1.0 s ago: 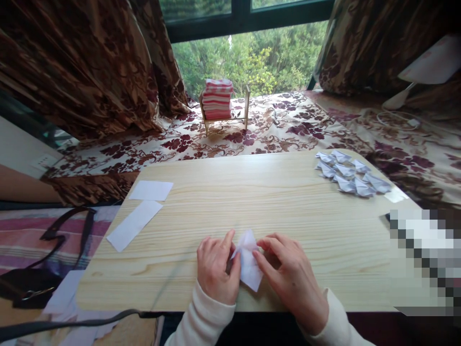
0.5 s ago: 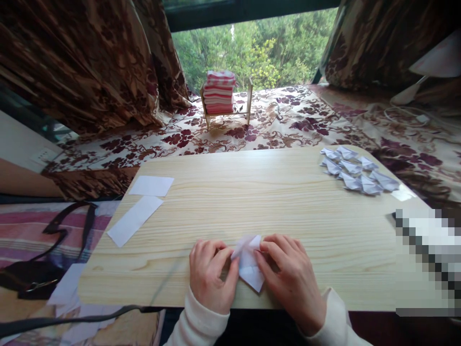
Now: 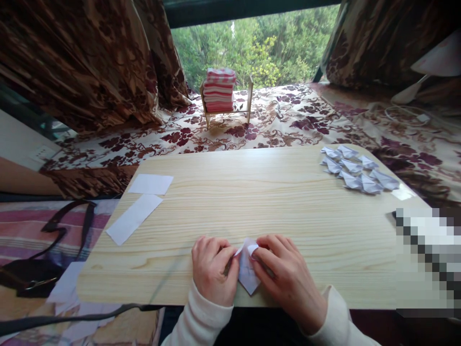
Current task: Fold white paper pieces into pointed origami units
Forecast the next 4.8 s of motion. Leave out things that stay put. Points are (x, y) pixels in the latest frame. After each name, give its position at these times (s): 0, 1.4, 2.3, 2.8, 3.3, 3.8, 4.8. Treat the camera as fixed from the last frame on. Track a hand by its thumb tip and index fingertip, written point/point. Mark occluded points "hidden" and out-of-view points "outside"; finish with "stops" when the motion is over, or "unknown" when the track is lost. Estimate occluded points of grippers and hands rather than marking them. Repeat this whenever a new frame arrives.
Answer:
left hand: (234, 251)/(240, 254) (255, 297)/(261, 273) (236, 260)/(235, 259) (239, 266)/(244, 258) (244, 275)/(245, 262) (245, 278)/(247, 258) (248, 304)/(254, 281)
right hand: (255, 258)/(252, 262) (258, 257)/(253, 257) (257, 251)/(256, 258) (257, 254)/(258, 266) (257, 263)/(257, 265) (260, 271)/(252, 257) (268, 276)/(262, 276)

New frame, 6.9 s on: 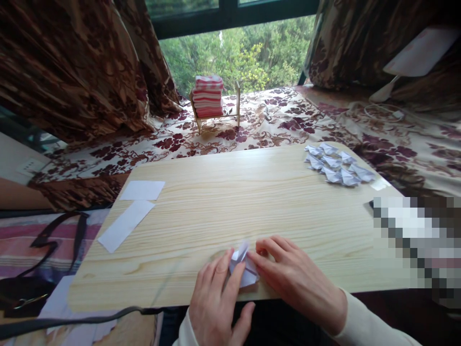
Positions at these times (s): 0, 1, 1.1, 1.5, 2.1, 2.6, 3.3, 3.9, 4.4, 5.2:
left hand: (246, 296)/(245, 263) (245, 283)/(245, 257) (245, 279)/(246, 256) (242, 274)/(247, 257) (233, 287)/(242, 264) (244, 291)/(252, 271) (261, 297)/(256, 270) (252, 297)/(254, 270) (251, 297)/(253, 273) (259, 293)/(255, 267)
right hand: (259, 271)/(251, 264) (257, 274)/(250, 264) (256, 274)/(250, 263) (262, 272)/(252, 259) (270, 272)/(253, 259) (266, 274)/(251, 264) (260, 273)/(245, 259) (254, 273)/(242, 259) (255, 274)/(244, 261) (259, 270)/(248, 259)

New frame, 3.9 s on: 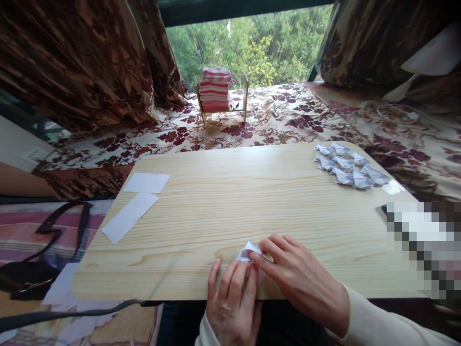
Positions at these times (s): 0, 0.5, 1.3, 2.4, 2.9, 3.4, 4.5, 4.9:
white folded origami paper: (250, 257) (250, 260) (249, 256) (254, 265) (255, 263) (252, 261) (251, 258) (256, 264)
left hand: (257, 296)/(260, 269) (256, 296)/(258, 271) (265, 292)/(260, 265) (259, 293)/(261, 268) (257, 286)/(261, 264) (258, 286)/(261, 267) (265, 295)/(261, 266) (262, 273)/(260, 250)
right hand: (259, 271)/(247, 257) (260, 273)/(249, 259) (264, 269)/(254, 258) (276, 260)/(263, 270) (264, 251)/(248, 250) (261, 261)/(248, 250) (269, 276)/(262, 268) (269, 276)/(262, 265)

